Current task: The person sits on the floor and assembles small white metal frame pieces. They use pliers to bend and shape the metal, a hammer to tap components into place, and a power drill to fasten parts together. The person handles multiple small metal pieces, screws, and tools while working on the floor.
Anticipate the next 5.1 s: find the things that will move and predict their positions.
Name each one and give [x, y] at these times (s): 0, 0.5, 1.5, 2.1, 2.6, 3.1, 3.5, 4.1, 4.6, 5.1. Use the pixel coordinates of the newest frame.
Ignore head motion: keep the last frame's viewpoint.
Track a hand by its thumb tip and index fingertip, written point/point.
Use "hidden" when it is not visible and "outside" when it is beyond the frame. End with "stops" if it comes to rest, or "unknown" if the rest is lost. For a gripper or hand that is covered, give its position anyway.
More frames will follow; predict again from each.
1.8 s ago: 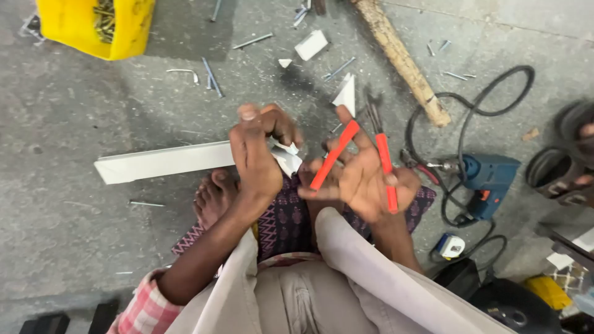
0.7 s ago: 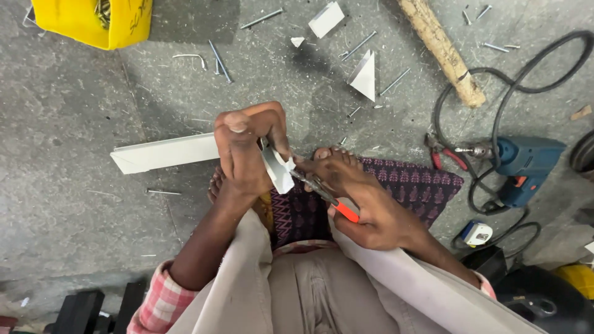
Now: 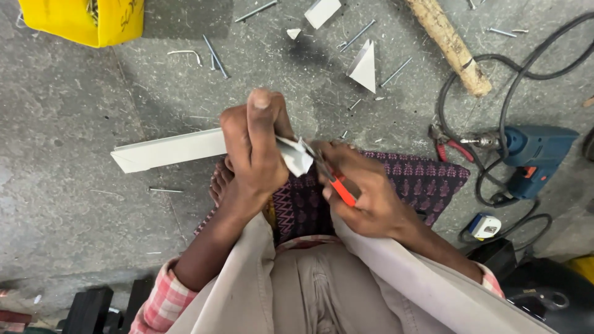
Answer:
orange-handled cutting pliers: [330, 174] [328, 160] [339, 164] [346, 148] [357, 157] [345, 168] [347, 172] [348, 169] [342, 152] [346, 159]
small white metal corner piece: [295, 156] [295, 143] [266, 153] [282, 140] [290, 140] [310, 143] [314, 153] [318, 145] [324, 133] [326, 141]
left hand: [262, 97]/[283, 122] [265, 71]/[281, 120] [257, 86]/[266, 132] [269, 70]/[269, 122] [273, 74]/[269, 123] [304, 107]/[286, 121] [309, 116]/[299, 128] [306, 109]/[290, 124] [306, 87]/[290, 117] [323, 96]/[302, 118]
right hand: [329, 189]/[320, 164] [327, 157]/[327, 127] [348, 181]/[337, 162] [365, 156]/[346, 131] [374, 178]/[351, 131] [345, 182]/[331, 148] [342, 191]/[336, 180] [339, 180]/[338, 164] [335, 159]/[334, 157] [316, 181]/[333, 130]

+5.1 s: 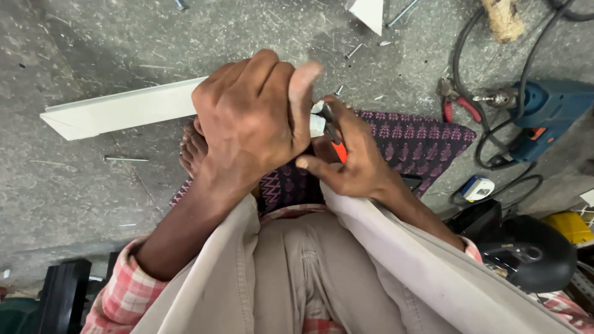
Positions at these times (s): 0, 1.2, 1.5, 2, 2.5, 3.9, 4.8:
orange-handled cutting pliers: [335, 137] [318, 130] [323, 129] [317, 121] [348, 115] [339, 112] [354, 108]
small white metal corner piece: [316, 122] [284, 123] [286, 118] [277, 117] [224, 123] [276, 133] [251, 146]
left hand: [313, 63]/[285, 92] [249, 58]/[266, 76] [247, 59]/[266, 77] [232, 64]/[243, 86] [170, 27]/[234, 100] [267, 132]/[252, 77] [187, 158]/[208, 98]
right hand: [302, 164]/[320, 102] [302, 140]/[311, 139] [303, 143]/[292, 134] [313, 126]/[289, 82] [344, 132]/[313, 111] [343, 120]/[354, 90] [346, 107]/[316, 104]

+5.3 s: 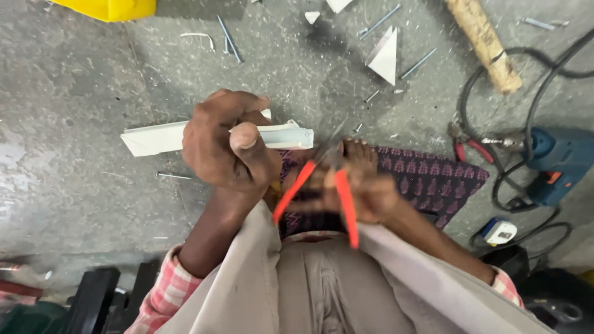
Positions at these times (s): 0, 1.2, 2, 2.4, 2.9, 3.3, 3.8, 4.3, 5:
orange-handled cutting pliers: [325, 172] [376, 148] [380, 146] [373, 148] [372, 144] [370, 152] [375, 151] [362, 148] [398, 77]
small white metal corner piece: [286, 136] [299, 130] [296, 114] [301, 115] [305, 109] [306, 112] [307, 116] [294, 118] [267, 156]
left hand: [245, 125]/[251, 99] [306, 137]/[260, 133] [327, 127]/[269, 126] [336, 122]/[277, 119] [319, 128]/[278, 111] [328, 118]/[282, 102] [281, 104]/[267, 104] [255, 95]/[262, 98] [202, 117]/[237, 133]
right hand: [361, 186]/[318, 157] [404, 150]/[369, 110] [395, 153]/[373, 114] [394, 149]/[360, 114] [394, 151]/[364, 114] [391, 154]/[369, 116] [409, 144]/[380, 113] [398, 150]/[359, 117] [451, 109]/[446, 74]

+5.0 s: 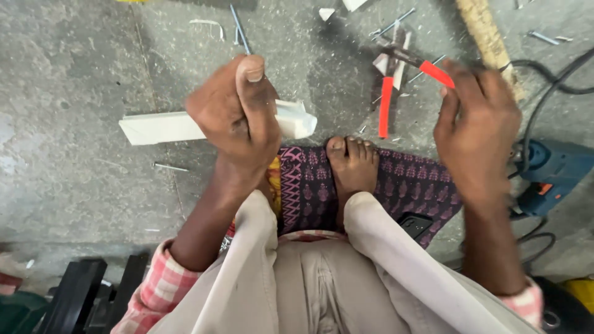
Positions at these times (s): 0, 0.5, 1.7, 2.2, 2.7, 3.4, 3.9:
orange-handled cutting pliers: [401, 70] [377, 103] stops
small white metal corner piece: [295, 120] [311, 160] [354, 191] [336, 206] [309, 207] [302, 219] [351, 232]
long white metal frame profile: [172, 127] [172, 127] [227, 213] [183, 216] [181, 209] [176, 218] [158, 220]
left hand: [249, 75]/[266, 101] [294, 98]/[327, 122] [267, 232]/[305, 179] [298, 232]/[303, 181] [298, 201]/[289, 176] [299, 213]/[286, 188] [290, 213]/[276, 181]
right hand: [447, 96]/[445, 64] [303, 183]/[317, 141] [353, 200]/[358, 177] [342, 202]/[337, 182] [340, 213]/[296, 189] [326, 226]/[298, 202] [340, 246]/[363, 200]

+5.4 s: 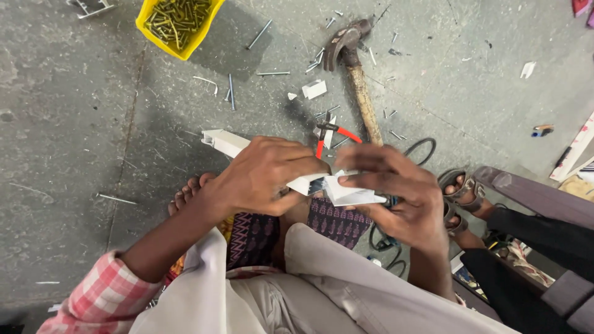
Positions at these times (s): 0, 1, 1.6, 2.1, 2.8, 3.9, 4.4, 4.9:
small white metal corner piece: [351, 190] [345, 192] [337, 197] [340, 195] [340, 194] [357, 170] [325, 158] [309, 161]
long white metal frame profile: [265, 162] [259, 162] [252, 165] [264, 168] [263, 166] [249, 163] [162, 132] [177, 91]
left hand: [295, 192]/[319, 169] [299, 192]/[320, 168] [302, 199]/[311, 170] [309, 199]/[314, 172] [308, 199]/[315, 174] [313, 186]/[309, 158] [282, 163]/[280, 127] [315, 176]/[320, 143]
right hand: [349, 201]/[347, 176] [342, 195]/[339, 177] [329, 206]/[332, 181] [327, 204]/[336, 180] [327, 203]/[335, 180] [346, 176]/[368, 143] [333, 164]/[334, 137] [322, 155]/[315, 145]

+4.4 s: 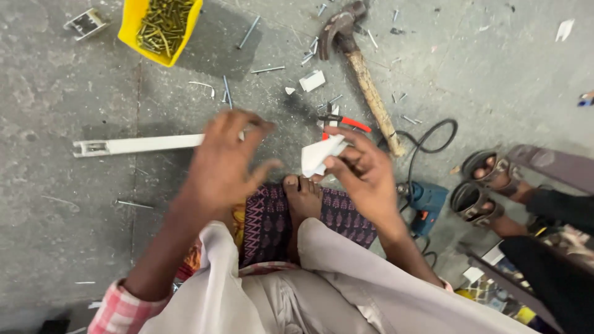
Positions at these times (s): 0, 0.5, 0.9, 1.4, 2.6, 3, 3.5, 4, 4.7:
orange-handled cutting pliers: [338, 123] [338, 123] [340, 112] [342, 102] [321, 117] [323, 120] [358, 104] [382, 104] [369, 120]
small white metal corner piece: [321, 154] [306, 158] [282, 128] [283, 117] [288, 108] [286, 108] [288, 108] [316, 137] hidden
long white metal frame profile: [158, 143] [167, 101] stops
left hand: [276, 163]/[269, 127] [312, 174]/[314, 139] [287, 135]/[275, 127] [286, 127]/[278, 103] [286, 112]/[289, 97] [283, 112]/[288, 97] [285, 114]/[288, 98] [302, 146]/[307, 126] [223, 139]/[235, 111]
right hand: [328, 161]/[329, 131] [321, 150]/[315, 139] [332, 130]/[342, 119] [336, 123]/[349, 107] [344, 124]/[337, 124] [343, 129]/[338, 132] [381, 119]/[365, 115] [385, 111]/[373, 110] [317, 156]/[319, 154]

